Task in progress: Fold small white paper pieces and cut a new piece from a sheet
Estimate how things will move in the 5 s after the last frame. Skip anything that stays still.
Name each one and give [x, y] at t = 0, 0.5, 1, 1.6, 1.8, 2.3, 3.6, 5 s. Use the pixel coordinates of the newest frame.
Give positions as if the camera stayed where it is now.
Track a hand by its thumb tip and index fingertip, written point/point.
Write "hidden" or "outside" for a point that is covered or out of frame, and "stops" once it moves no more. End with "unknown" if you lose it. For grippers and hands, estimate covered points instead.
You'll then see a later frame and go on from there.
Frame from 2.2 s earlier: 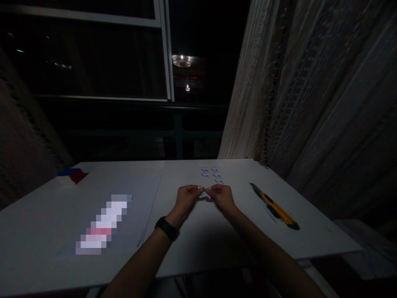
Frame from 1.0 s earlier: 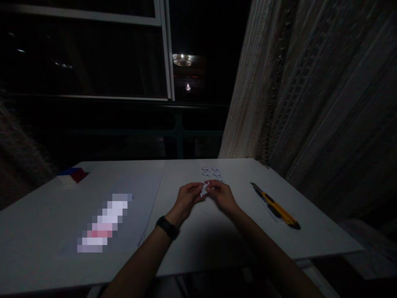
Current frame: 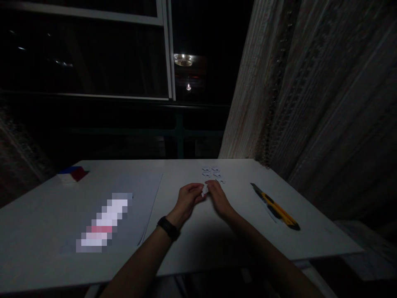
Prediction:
right hand: [209, 185]/[206, 187] [208, 186]/[207, 188] [208, 186]/[206, 189] [206, 191]/[202, 192] [206, 190]/[202, 190] [205, 191]/[205, 192] [204, 195]/[201, 195] [204, 191]/[201, 190]

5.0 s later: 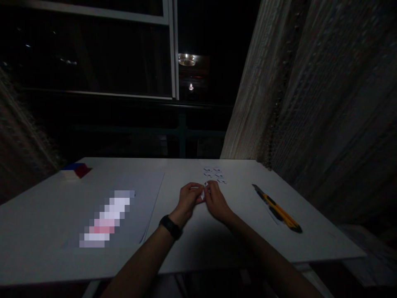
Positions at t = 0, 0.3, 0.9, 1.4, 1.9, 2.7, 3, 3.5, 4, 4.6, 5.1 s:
right hand: [207, 191]/[203, 190] [206, 191]/[202, 189] [204, 192]/[205, 188] [206, 191]/[206, 189] [206, 192]/[206, 188] [210, 190]/[208, 184] [209, 194]/[205, 185] [209, 195]/[207, 184] [209, 195]/[206, 185] [209, 193]/[207, 185] [206, 197]/[209, 200]

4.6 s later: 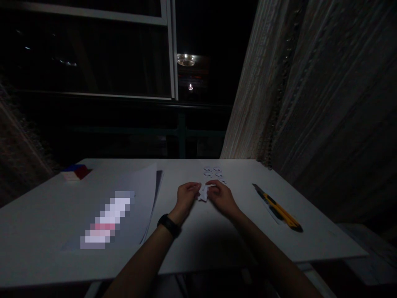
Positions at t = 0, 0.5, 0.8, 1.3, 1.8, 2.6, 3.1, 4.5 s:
left hand: [202, 186]/[201, 186] [205, 189]/[205, 188] [206, 187]/[205, 187] [208, 189]/[205, 187] [211, 193]/[209, 191] stops
right hand: [209, 193]/[207, 185] [206, 197]/[209, 200] [207, 189]/[210, 186] [208, 187]/[206, 190] [208, 187]/[205, 189] [211, 184]/[206, 185] stops

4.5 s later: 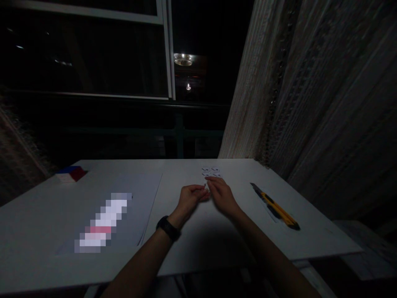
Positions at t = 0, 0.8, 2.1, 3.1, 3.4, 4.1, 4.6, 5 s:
small folded white paper piece: [207, 188] [208, 188] [206, 190] [208, 189] [208, 190] [209, 191] [210, 195] [209, 197]
right hand: [210, 185]/[204, 186] [210, 183]/[204, 187] [207, 186]/[204, 187] [209, 187]/[205, 190] [210, 188]/[206, 193] [211, 190]/[209, 190] [211, 191]/[211, 193] [210, 192]/[211, 194]

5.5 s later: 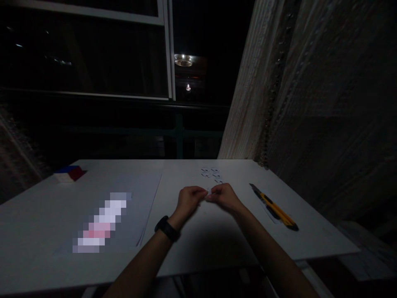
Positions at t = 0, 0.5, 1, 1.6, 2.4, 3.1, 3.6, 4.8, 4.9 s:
small folded white paper piece: [208, 194] [209, 195] [208, 192] [207, 191] [201, 192] [199, 194] [201, 189] stops
left hand: [207, 193]/[206, 194] [208, 193]/[208, 192] [207, 193]/[206, 193] [207, 190]/[204, 187] [201, 186]/[200, 191] [202, 187]/[200, 191] [202, 189]/[200, 186] [203, 187]/[200, 191] [203, 188]/[201, 191]
right hand: [206, 199]/[210, 199] [207, 199]/[212, 199] [205, 197]/[206, 192] [208, 190]/[207, 190] [208, 193]/[200, 194] [206, 194]/[200, 192] [203, 195]/[201, 191] stops

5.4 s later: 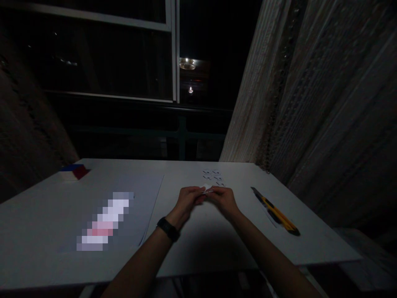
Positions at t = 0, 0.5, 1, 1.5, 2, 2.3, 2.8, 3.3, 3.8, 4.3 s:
right hand: [207, 194]/[206, 195] [208, 193]/[208, 191] [207, 196]/[208, 195] [208, 195]/[210, 193] [209, 194]/[216, 187] [208, 196]/[216, 189] [203, 203]/[205, 187] [203, 200]/[207, 188] [209, 203]/[206, 192] [205, 198]/[207, 202]

